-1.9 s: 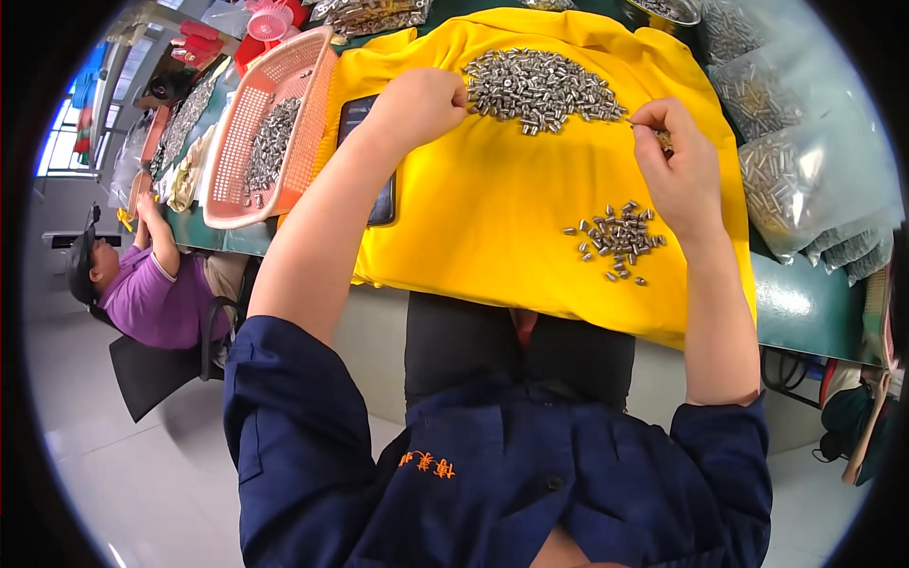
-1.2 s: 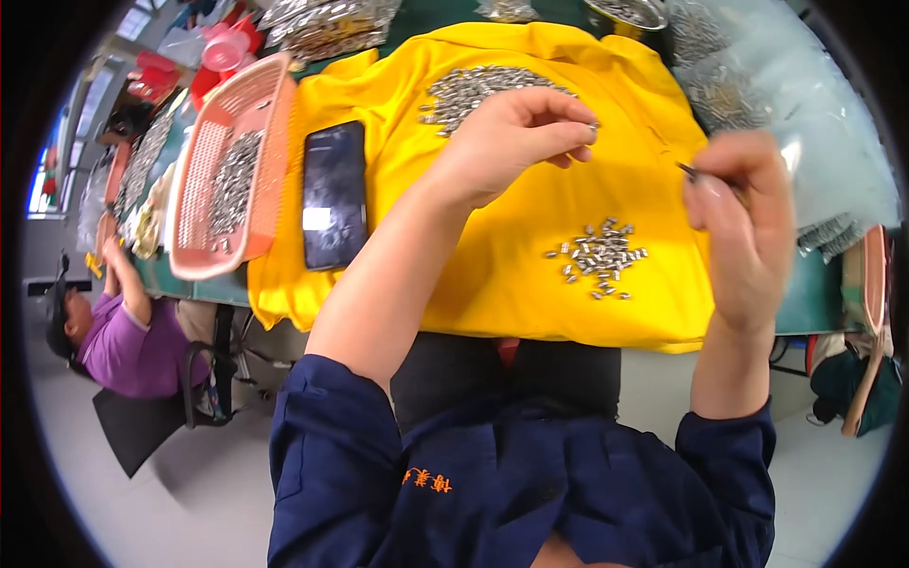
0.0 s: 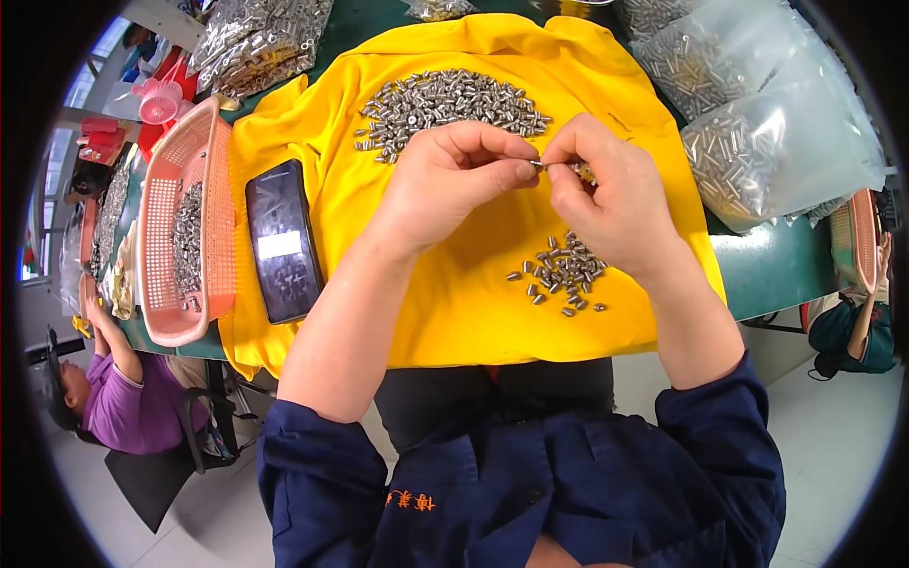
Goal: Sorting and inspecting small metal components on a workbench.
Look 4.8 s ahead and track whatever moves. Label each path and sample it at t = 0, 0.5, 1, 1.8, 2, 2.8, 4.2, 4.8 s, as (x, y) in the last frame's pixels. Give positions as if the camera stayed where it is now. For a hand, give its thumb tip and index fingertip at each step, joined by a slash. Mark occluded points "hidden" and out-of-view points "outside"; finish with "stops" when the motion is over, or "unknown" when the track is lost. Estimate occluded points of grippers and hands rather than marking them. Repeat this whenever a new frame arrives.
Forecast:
thin metal pin tool: (541, 165) (537, 170) (583, 126) (538, 147) (538, 161) (541, 164) (551, 137) (548, 154)
small silver metal cap: (534, 166) (530, 169) (524, 163) (513, 153) (525, 162) (533, 166) hidden hidden
left hand: (520, 168)/(527, 153) (524, 171)/(527, 157) (498, 171)/(502, 162) (500, 151)/(503, 136) (509, 162)/(516, 145) (520, 167)/(527, 151) (423, 152)/(429, 140) (524, 161)/(527, 145)
right hand: (558, 168)/(563, 162) (551, 171)/(554, 162) (601, 122)/(603, 118) (558, 152)/(557, 144) (559, 161)/(559, 151) (555, 166)/(558, 157) (575, 140)/(572, 127) (563, 151)/(557, 145)

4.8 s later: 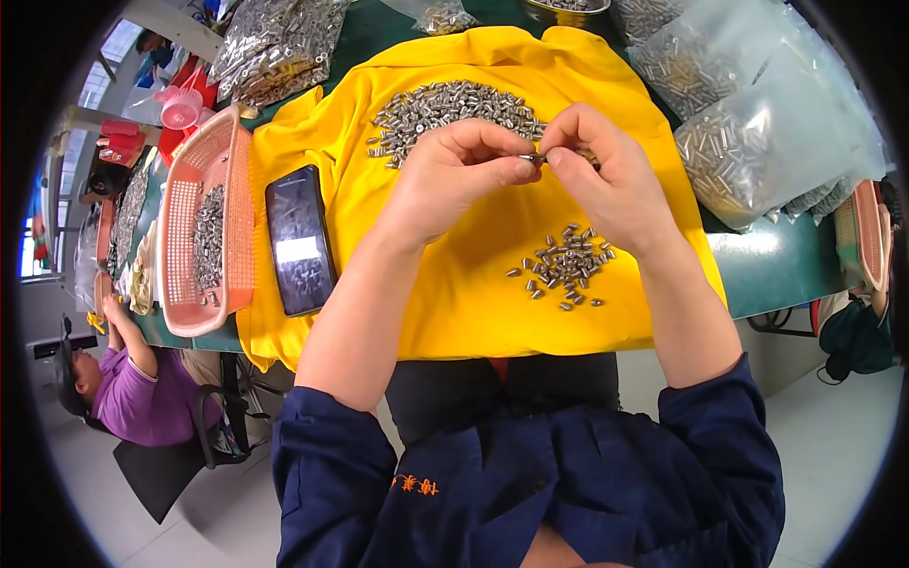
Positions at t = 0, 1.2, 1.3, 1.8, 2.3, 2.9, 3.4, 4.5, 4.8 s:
thin metal pin tool: (541, 158) (545, 148) (559, 136) (544, 146) (541, 155) (540, 160) (572, 124) (541, 142) (540, 145)
small silver metal cap: (533, 160) (534, 155) (518, 148) (525, 151) (532, 154) (532, 158) hidden (553, 259) (553, 259)
left hand: (520, 165)/(523, 151) (526, 158)/(525, 148) (517, 160)/(518, 149) (506, 150)/(513, 134) (512, 153)/(519, 138) (519, 160)/(522, 146) (544, 226)/(560, 213) (461, 169)/(466, 157) (494, 160)/(496, 154)
right hand: (554, 154)/(549, 149) (558, 149)/(556, 147) (566, 142)/(564, 139) (562, 147)/(558, 138) (555, 156)/(551, 149) (553, 159)/(552, 152) (585, 128)/(580, 121) (560, 145)/(557, 135) (559, 146)/(555, 137)

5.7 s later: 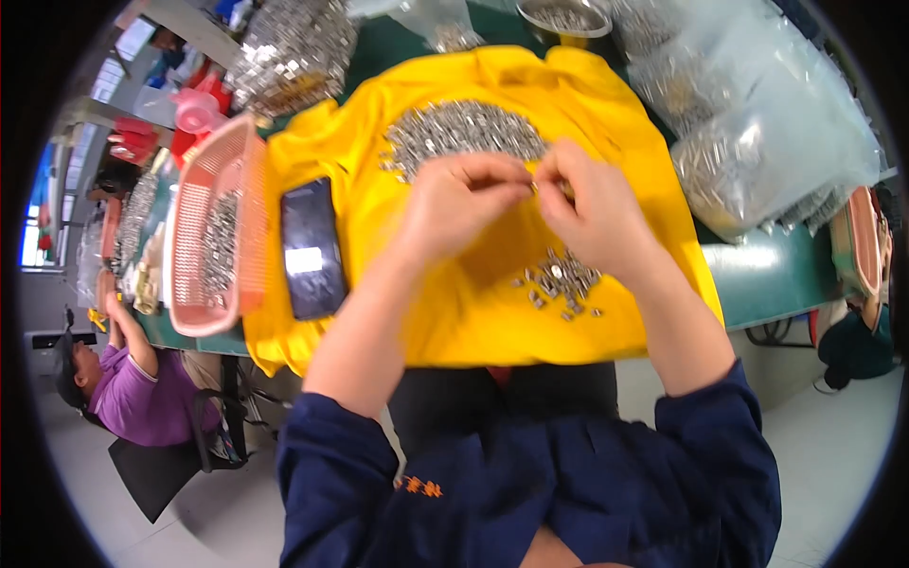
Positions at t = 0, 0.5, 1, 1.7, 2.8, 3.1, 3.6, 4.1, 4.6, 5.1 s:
thin metal pin tool: (535, 186) (532, 195) (530, 184) (537, 167) (538, 179) (567, 149) (556, 152) (550, 159) (547, 163) (536, 184)
small silver metal cap: (530, 186) (526, 196) (522, 183) (514, 165) (532, 180) hidden hidden hidden hidden hidden
small silver metal cap: hidden hidden hidden hidden hidden hidden hidden hidden (511, 170) (529, 187)
left hand: (519, 193)/(521, 182) (518, 198)/(519, 190) (514, 190)/(515, 183) (504, 169)/(512, 157) (519, 182)/(524, 170) (548, 240)/(561, 225) (490, 182)/(493, 168) (490, 191)/(496, 180) (505, 179)/(512, 165) (519, 188)/(522, 173)
right hand: (544, 186)/(550, 183) (541, 196)/(546, 190) (541, 183)/(542, 177) (551, 169)/(549, 167) (549, 178)/(550, 172) (582, 148)/(579, 145) (568, 153)/(566, 150) (562, 159)/(560, 157) (559, 164)/(557, 161) (548, 183)/(548, 180)

